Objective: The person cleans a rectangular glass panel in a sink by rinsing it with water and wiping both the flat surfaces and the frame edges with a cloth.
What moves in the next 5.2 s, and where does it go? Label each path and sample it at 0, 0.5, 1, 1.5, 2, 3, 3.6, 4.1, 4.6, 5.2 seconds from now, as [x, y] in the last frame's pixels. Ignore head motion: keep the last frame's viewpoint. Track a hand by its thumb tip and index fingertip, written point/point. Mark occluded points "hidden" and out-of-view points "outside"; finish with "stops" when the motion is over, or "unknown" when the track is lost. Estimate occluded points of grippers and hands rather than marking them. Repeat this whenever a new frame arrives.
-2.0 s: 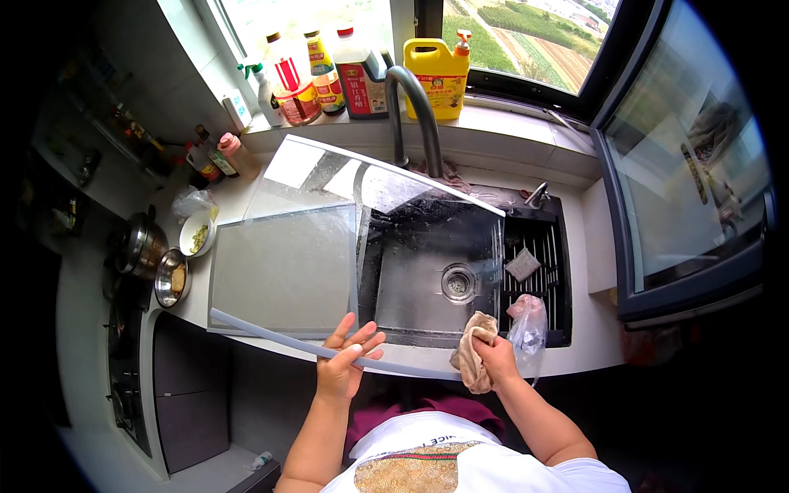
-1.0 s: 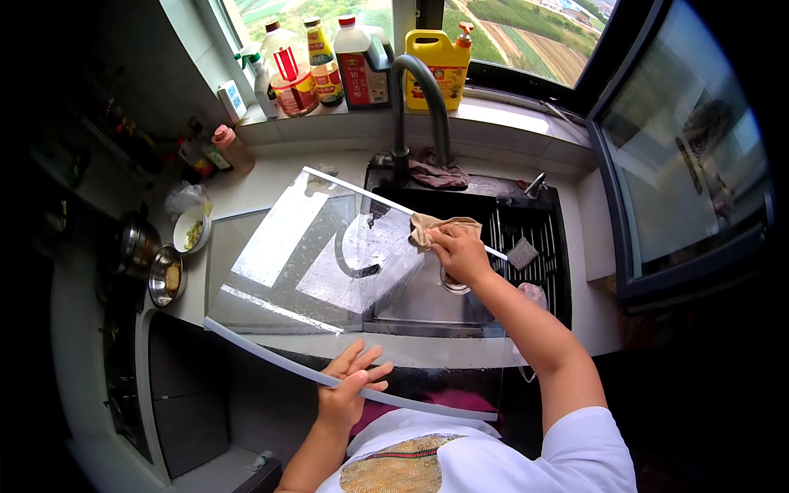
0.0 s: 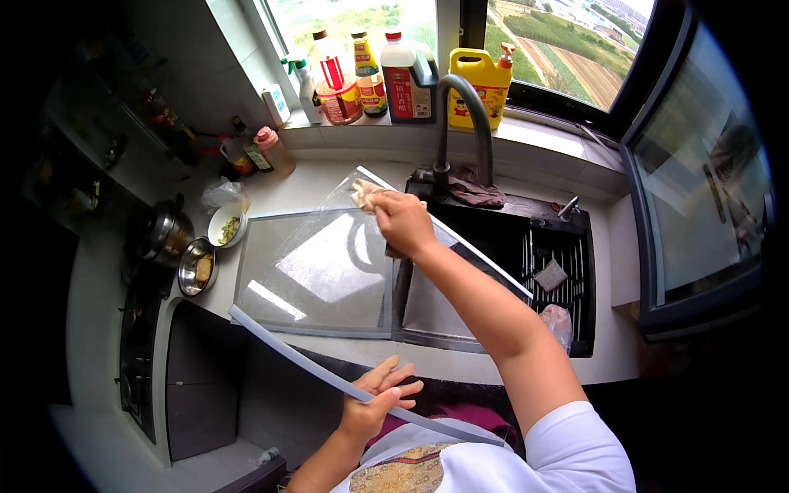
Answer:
clear glass panel with edge trim: [388, 302] [374, 299] [370, 301] [372, 300] [369, 300] [365, 305] [370, 311] [374, 307] [378, 312] [363, 298]
beige cloth: [374, 202] [296, 234] [272, 305] [400, 278] [328, 332] [232, 318] [428, 292] [395, 266] [420, 258] [475, 266]
left hand: [395, 391]/[392, 358] [392, 394]/[390, 361] [387, 389]/[385, 359] [385, 384]/[381, 353] [384, 386]/[381, 353] [389, 391]/[389, 370] [373, 395]/[370, 364] [370, 394]/[368, 362] [367, 392]/[367, 362] [332, 374]/[333, 344]
right hand: [370, 220]/[362, 211] [320, 246]/[308, 232] [299, 300]/[283, 291] [416, 283]/[411, 255] [353, 341]/[336, 325] [251, 351]/[231, 339] [434, 318]/[428, 302] [404, 298]/[396, 282] [419, 282]/[415, 267] [474, 287]/[470, 272]

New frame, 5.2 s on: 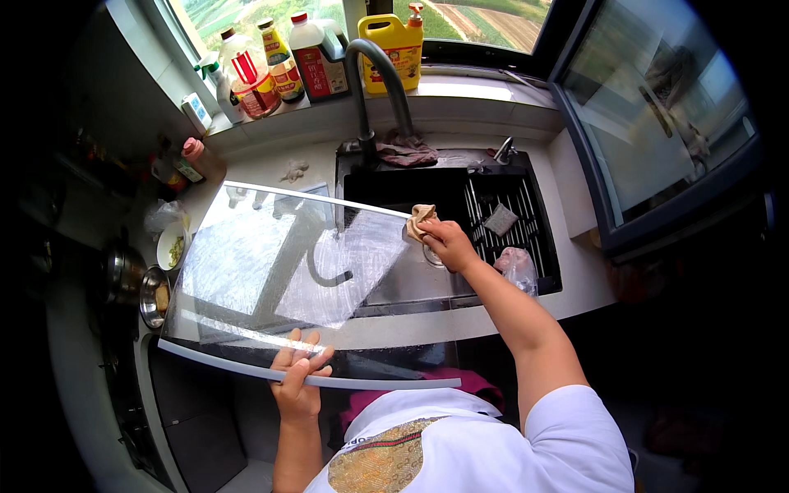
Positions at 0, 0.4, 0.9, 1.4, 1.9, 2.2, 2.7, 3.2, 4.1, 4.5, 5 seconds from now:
clear glass panel with edge trim: [314, 277] [302, 278] [294, 277] [250, 277] [249, 272] [243, 250] [256, 245] [340, 276] [351, 259] [341, 286] [303, 286]
beige cloth: [422, 223] [387, 353] [421, 305] [405, 237] [410, 249] [467, 192] [410, 218] [449, 279] [390, 333] [332, 317] [265, 367]
left hand: [302, 362]/[296, 333] [282, 360]/[274, 330] [267, 375]/[260, 342] [251, 394]/[236, 356] [205, 356]/[236, 362] [208, 334]/[242, 337] [238, 311]/[273, 312] [257, 280]/[313, 242] [335, 340]/[327, 286] [334, 377]/[321, 312] [334, 387]/[314, 325]
right hand: [425, 245]/[418, 230] [417, 361]/[397, 355] [422, 280]/[406, 278] [397, 218]/[393, 213] [396, 243]/[399, 219] [455, 202]/[472, 160] [413, 245]/[420, 215] [467, 290]/[466, 283] [407, 367]/[390, 326] [356, 321]/[336, 300] [303, 359]/[264, 347]

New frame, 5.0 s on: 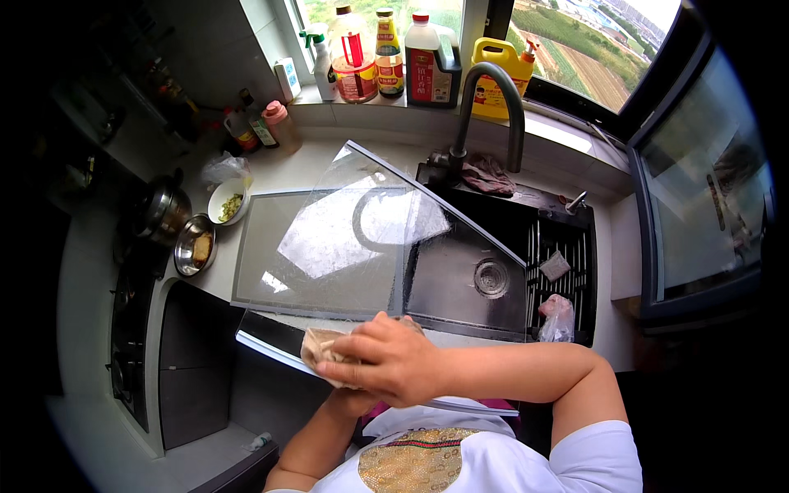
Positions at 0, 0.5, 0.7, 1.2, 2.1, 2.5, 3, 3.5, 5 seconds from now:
clear glass panel with edge trim: [388, 283] [391, 276] [402, 287] [393, 293] [400, 304] [403, 298] [398, 304] stops
beige cloth: [328, 352] [301, 343] [351, 181] [363, 149] [480, 252] [482, 240] [511, 285] [430, 361] [514, 399]
left hand: [388, 388]/[388, 324] [395, 396]/[401, 334] [405, 404]/[402, 328] [398, 417]/[395, 341] [390, 426]/[377, 349] [385, 420]/[372, 342] [375, 414]/[358, 339] [374, 396]/[363, 326] [332, 402]/[322, 331]
right hand: [369, 354]/[336, 333] [332, 355]/[292, 337] [362, 207]/[349, 179] [356, 181]/[347, 155] [479, 238]/[472, 232] [487, 234]/[479, 231] [507, 275]/[510, 273] [445, 376]/[436, 363] [508, 392]/[502, 384]

